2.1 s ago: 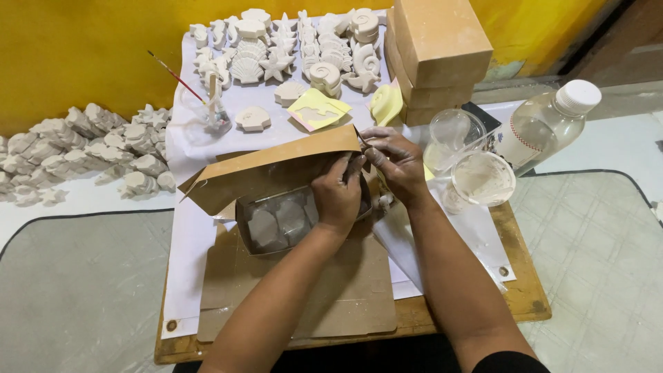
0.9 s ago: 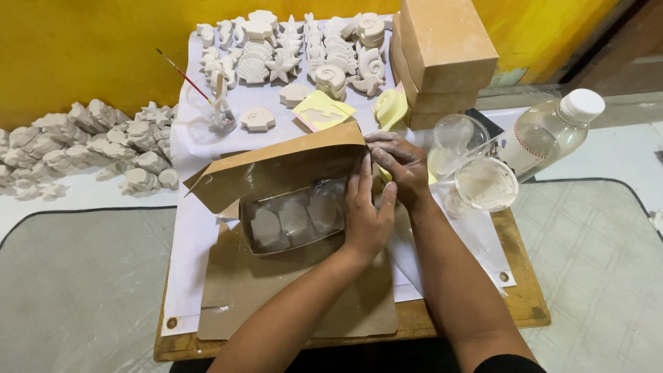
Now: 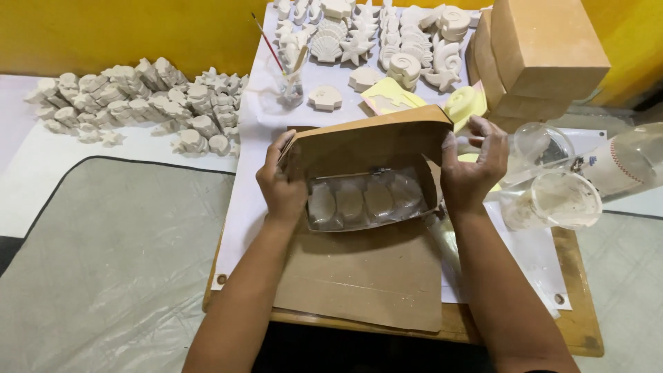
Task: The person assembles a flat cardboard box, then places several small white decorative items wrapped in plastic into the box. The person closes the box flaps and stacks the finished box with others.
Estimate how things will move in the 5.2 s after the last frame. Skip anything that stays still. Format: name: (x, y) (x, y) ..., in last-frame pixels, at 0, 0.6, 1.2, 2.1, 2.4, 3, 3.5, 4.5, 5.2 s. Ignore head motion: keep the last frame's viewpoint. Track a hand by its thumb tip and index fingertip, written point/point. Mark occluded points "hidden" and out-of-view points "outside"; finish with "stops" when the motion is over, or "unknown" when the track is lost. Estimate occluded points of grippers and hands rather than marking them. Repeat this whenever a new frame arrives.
left hand: (293, 147)/(292, 133) (282, 163)/(280, 147) (285, 166)/(281, 155) (281, 162)/(283, 156) (287, 163)/(285, 158) (290, 165)/(284, 162) (291, 167)/(284, 164) (282, 163)/(281, 159) (285, 164)/(283, 161)
right hand: (451, 131)/(472, 119) (290, 147)/(283, 144) (296, 177)/(306, 172) (307, 165)/(307, 169) (302, 166)/(301, 169) (301, 174)/(296, 169) (306, 181)/(298, 169) (303, 164)/(301, 160) (306, 163)/(301, 169)

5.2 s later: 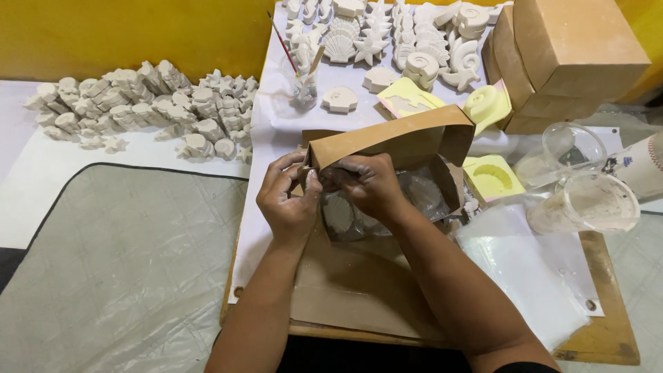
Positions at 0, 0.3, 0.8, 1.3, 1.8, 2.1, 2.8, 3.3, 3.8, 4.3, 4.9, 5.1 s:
left hand: (311, 171)/(308, 167) (306, 169)/(310, 165) (309, 183)/(308, 156) (316, 182)/(309, 151) (326, 181)/(307, 148) (318, 178)/(298, 142) (313, 172)/(304, 145) (320, 173)/(307, 163) (315, 166)/(311, 167) (309, 169)/(308, 160) (310, 170)/(310, 165) (320, 169)/(301, 158)
right hand: (331, 168)/(327, 175) (330, 168)/(326, 171) (327, 173)/(333, 176) (324, 170)/(323, 162) (332, 166)/(322, 162) (324, 179)/(316, 180) (449, 169)/(459, 110) (466, 132)/(488, 107) (333, 172)/(327, 163) (328, 173)/(315, 173) (332, 171)/(320, 159) (329, 178)/(316, 167)

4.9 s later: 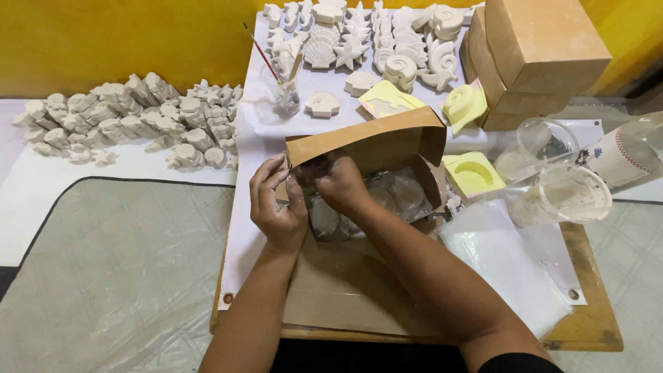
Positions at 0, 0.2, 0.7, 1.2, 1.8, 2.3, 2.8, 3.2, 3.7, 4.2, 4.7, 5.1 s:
brown cardboard box: (368, 172) (368, 174) (364, 183) (369, 179) (374, 194) (373, 196) (373, 199) (375, 197) (373, 196) (372, 193) (375, 200) (374, 199)
left hand: (288, 175)/(287, 171) (298, 174)/(279, 164) (288, 176)/(280, 160) (297, 171)/(285, 151) (306, 222)/(311, 170) (277, 225)/(297, 175) (295, 240)/(292, 191) (309, 221)/(299, 198) (300, 221)/(294, 197) (297, 215)/(293, 213) (304, 229)/(310, 224) (270, 185)/(301, 209)
right hand: (313, 175)/(301, 164) (310, 182)/(297, 172) (396, 164)/(387, 155) (438, 160)/(438, 147) (434, 181)/(439, 174) (444, 181)/(436, 182) (440, 186)/(435, 188) (437, 184)/(435, 187) (437, 182)/(435, 182) (441, 179)/(437, 180) (444, 193)/(437, 189) (450, 178)/(436, 189)

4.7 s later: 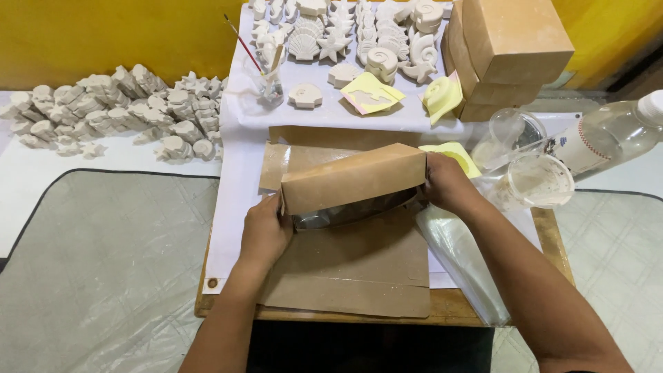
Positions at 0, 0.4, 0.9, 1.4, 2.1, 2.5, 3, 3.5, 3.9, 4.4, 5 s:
brown cardboard box: (353, 186) (351, 185) (352, 187) (352, 187) (350, 192) (349, 191) (344, 186) (340, 172) (324, 177) (330, 170) (341, 174)
left hand: (284, 214)/(290, 209) (249, 170)/(283, 195) (288, 171)/(291, 199) (289, 180)/(284, 198) (304, 202)/(283, 208) (312, 204)/(294, 215) (302, 189)/(284, 194) (278, 183)/(274, 176) (249, 166)/(238, 172) (297, 142)/(261, 150) (330, 139)/(303, 118)
right hand: (419, 179)/(413, 176) (424, 165)/(412, 176) (415, 166)/(411, 175) (406, 170)/(404, 172) (397, 181)/(409, 176) (370, 188)/(397, 190) (380, 178)/(398, 187) (382, 179)/(382, 175) (372, 197)/(370, 184) (363, 193)/(385, 176) (349, 198)/(368, 151)

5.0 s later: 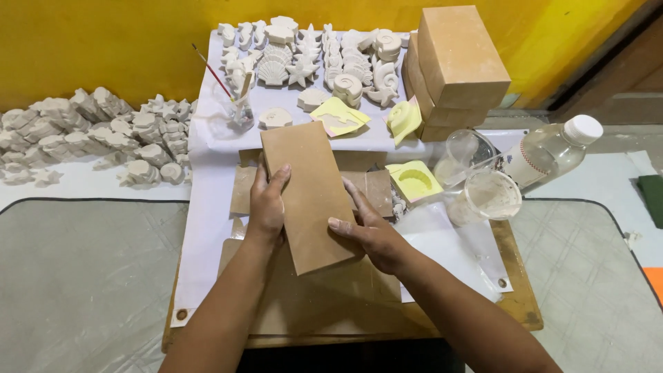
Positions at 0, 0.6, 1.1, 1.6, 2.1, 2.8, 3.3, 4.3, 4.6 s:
brown cardboard box: (311, 197) (411, 86) (482, 24) (475, 32) (474, 33) (470, 32) (470, 29) (480, 37) (480, 37)
left hand: (299, 164)/(272, 144) (377, 160)/(370, 118) (354, 193)/(348, 173) (355, 197)/(347, 173) (352, 198)/(347, 174) (351, 197)/(345, 174) (351, 198)/(345, 176) (331, 191)/(333, 175) (310, 182)/(320, 172)
right hand: (318, 220)/(336, 174) (438, 93)/(440, 69) (506, 5)/(497, 6) (494, 17)/(493, 17) (499, 22)/(500, 28) outside/(519, 14) (444, 63)/(487, 28) (363, 141)/(356, 155) (330, 181)/(336, 191)

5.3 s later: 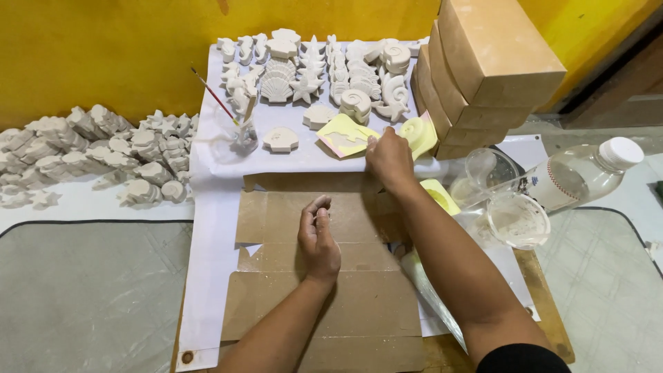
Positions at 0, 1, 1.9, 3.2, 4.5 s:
stack of white plaster scallop shells: (277, 84) (277, 84) (277, 84) (274, 87) (265, 73)
left hand: (321, 214)/(326, 199) (322, 214)/(327, 199) (334, 213)/(328, 202) (329, 213)/(328, 204) (327, 212)/(326, 201)
right hand: (373, 140)/(386, 135) (396, 135)/(396, 128) (343, 93)/(344, 86) (271, 101)/(277, 65) (267, 89)/(268, 66)

